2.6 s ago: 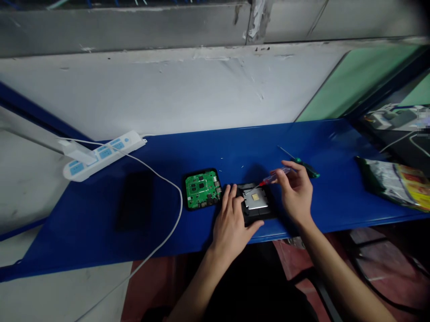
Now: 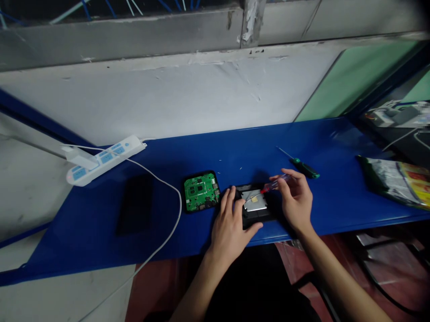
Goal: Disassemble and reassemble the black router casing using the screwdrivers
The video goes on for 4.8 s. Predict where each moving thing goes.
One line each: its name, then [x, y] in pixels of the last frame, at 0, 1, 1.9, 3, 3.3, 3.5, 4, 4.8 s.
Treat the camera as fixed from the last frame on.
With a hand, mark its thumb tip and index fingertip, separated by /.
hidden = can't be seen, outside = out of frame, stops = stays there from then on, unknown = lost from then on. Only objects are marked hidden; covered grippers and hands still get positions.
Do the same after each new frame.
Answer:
red and blue handled screwdriver: [267, 188] [269, 189] [269, 188] [243, 184] [247, 184] [248, 180] [250, 181] [253, 190]
right hand: [279, 179]/[283, 171] [280, 181]/[284, 174] [280, 184]/[284, 175] [246, 191]/[233, 180] [240, 194]/[237, 177] [251, 187]/[239, 167] [252, 186]/[242, 171] [247, 196]/[243, 181]

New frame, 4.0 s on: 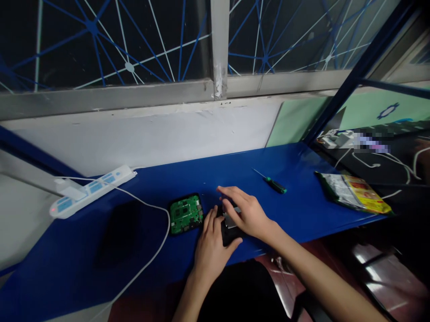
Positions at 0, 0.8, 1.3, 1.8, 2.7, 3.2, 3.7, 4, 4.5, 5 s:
red and blue handled screwdriver: [224, 199] [227, 206] [226, 207] [226, 206] [229, 205] [227, 208] [224, 207] [229, 192] [236, 174] [240, 162]
right hand: [226, 203]/[216, 191] [223, 212]/[218, 199] [222, 212]/[219, 200] [221, 213]/[218, 200] [224, 210]/[222, 198] [225, 210]/[221, 199] [226, 209]/[216, 199] [225, 208]/[219, 199] [222, 217]/[213, 201] [241, 166]/[241, 157]

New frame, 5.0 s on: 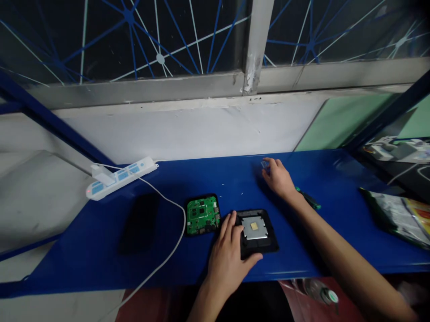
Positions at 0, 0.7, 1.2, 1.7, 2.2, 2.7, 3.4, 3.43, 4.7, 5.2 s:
red and blue handled screwdriver: [265, 165] [268, 178] stops
black router cover with metal plate: [255, 230] [257, 229] [270, 225] [299, 222] stops
green circuit board: [202, 215] [202, 215] [202, 215] [202, 215] [203, 211] [214, 230] [243, 217] stops
black router casing tray: [202, 215] [202, 215] [202, 215] [202, 215] [204, 211] [215, 230] [245, 217] [246, 217] [242, 220] [242, 222]
left hand: [254, 254]/[246, 230] [251, 252]/[244, 229] [262, 248]/[255, 225] [296, 247]/[280, 216] [227, 238]/[210, 220] [235, 270]/[226, 244] [276, 257]/[259, 227] [276, 257]/[259, 226] [244, 249]/[233, 198] [245, 249]/[235, 198]
right hand: [265, 170]/[265, 160] [281, 164]/[285, 158] [292, 163]/[294, 160] [293, 165]/[294, 162] [292, 165]/[294, 163] [293, 166]/[294, 164] [292, 167]/[294, 164] [292, 166]/[294, 163] [264, 235]/[257, 216] [270, 231]/[254, 211]

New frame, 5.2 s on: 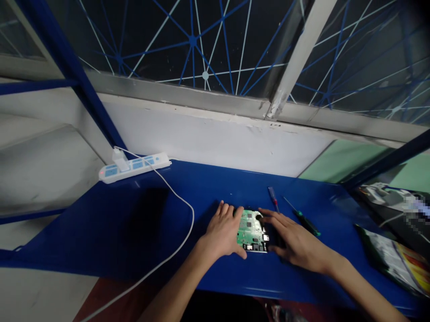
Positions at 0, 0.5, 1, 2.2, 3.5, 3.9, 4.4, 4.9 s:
green circuit board: [251, 231] [250, 231] [252, 224] [257, 228] [259, 236] [259, 239] [256, 235] [253, 235]
black router casing tray: [251, 232] [249, 233] [253, 243] [273, 252] stops
left hand: [246, 261]/[243, 209] [246, 260]/[242, 209] [247, 257]/[234, 198] [241, 245]/[251, 199] [251, 248]/[265, 212] [265, 273]/[249, 204] [262, 272]/[243, 204] [238, 266]/[247, 210]
right hand: [274, 247]/[261, 224] [272, 237]/[253, 211] [276, 232]/[265, 204] [272, 250]/[276, 205] [264, 257]/[264, 212] [264, 277]/[274, 212] [261, 263]/[276, 207] [264, 257]/[271, 210]

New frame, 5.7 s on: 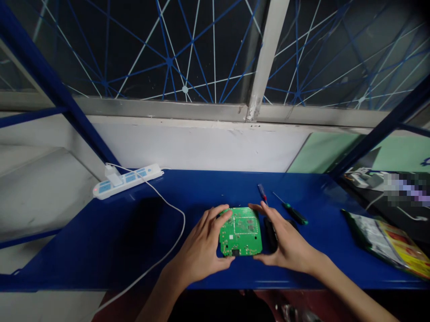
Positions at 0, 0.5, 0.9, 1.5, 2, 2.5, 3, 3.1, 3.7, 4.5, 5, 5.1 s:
green circuit board: [241, 232] [242, 236] [246, 237] [253, 246] [256, 247] [243, 235] [241, 235] [241, 234] [249, 232] [264, 238] [252, 219] [250, 223]
left hand: [226, 252]/[232, 212] [229, 254]/[232, 211] [229, 253]/[232, 211] [238, 258]/[252, 216] [256, 283]/[230, 210] [236, 254]/[222, 204] [234, 255]/[230, 210] [235, 256]/[230, 211] [236, 259]/[229, 215] [242, 271]/[244, 223] [233, 251]/[229, 204] [232, 251]/[228, 204]
right hand: [257, 254]/[262, 203] [258, 254]/[264, 202] [260, 253]/[265, 203] [255, 262]/[256, 213] [252, 278]/[257, 209] [256, 255]/[261, 199] [258, 254]/[262, 203] [259, 255]/[263, 203] [265, 260]/[262, 210] [273, 252]/[263, 213] [261, 226]/[253, 193] [261, 229]/[250, 196]

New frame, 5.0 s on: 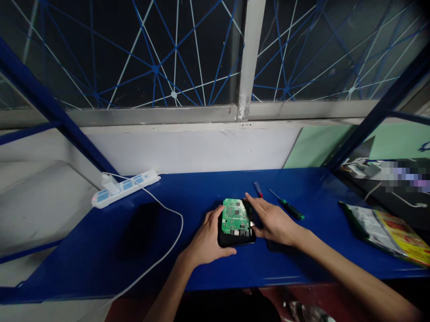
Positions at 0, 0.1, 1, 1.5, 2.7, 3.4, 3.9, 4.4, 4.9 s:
black router cover with metal plate: [277, 244] [277, 244] [277, 244] [277, 244] [277, 244] [275, 239] [233, 213] [237, 210] [237, 213]
green circuit board: [236, 219] [235, 223] [232, 228] [234, 229] [238, 222] stops
black router casing tray: [236, 233] [235, 233] [232, 229] [234, 229] [238, 222] stops
left hand: [230, 251]/[224, 205] [230, 251]/[223, 205] [230, 254]/[227, 211] [230, 252]/[228, 225] [281, 269]/[265, 216] [279, 268]/[276, 212] [227, 234]/[229, 196] [226, 226]/[229, 195] [226, 226]/[228, 195]
right hand: [257, 225]/[246, 193] [257, 228]/[244, 196] [253, 234]/[238, 206] [253, 229]/[242, 211] [275, 188]/[268, 185] [282, 187]/[277, 184] [248, 239]/[249, 192] [244, 223]/[246, 189] [243, 225]/[248, 189]

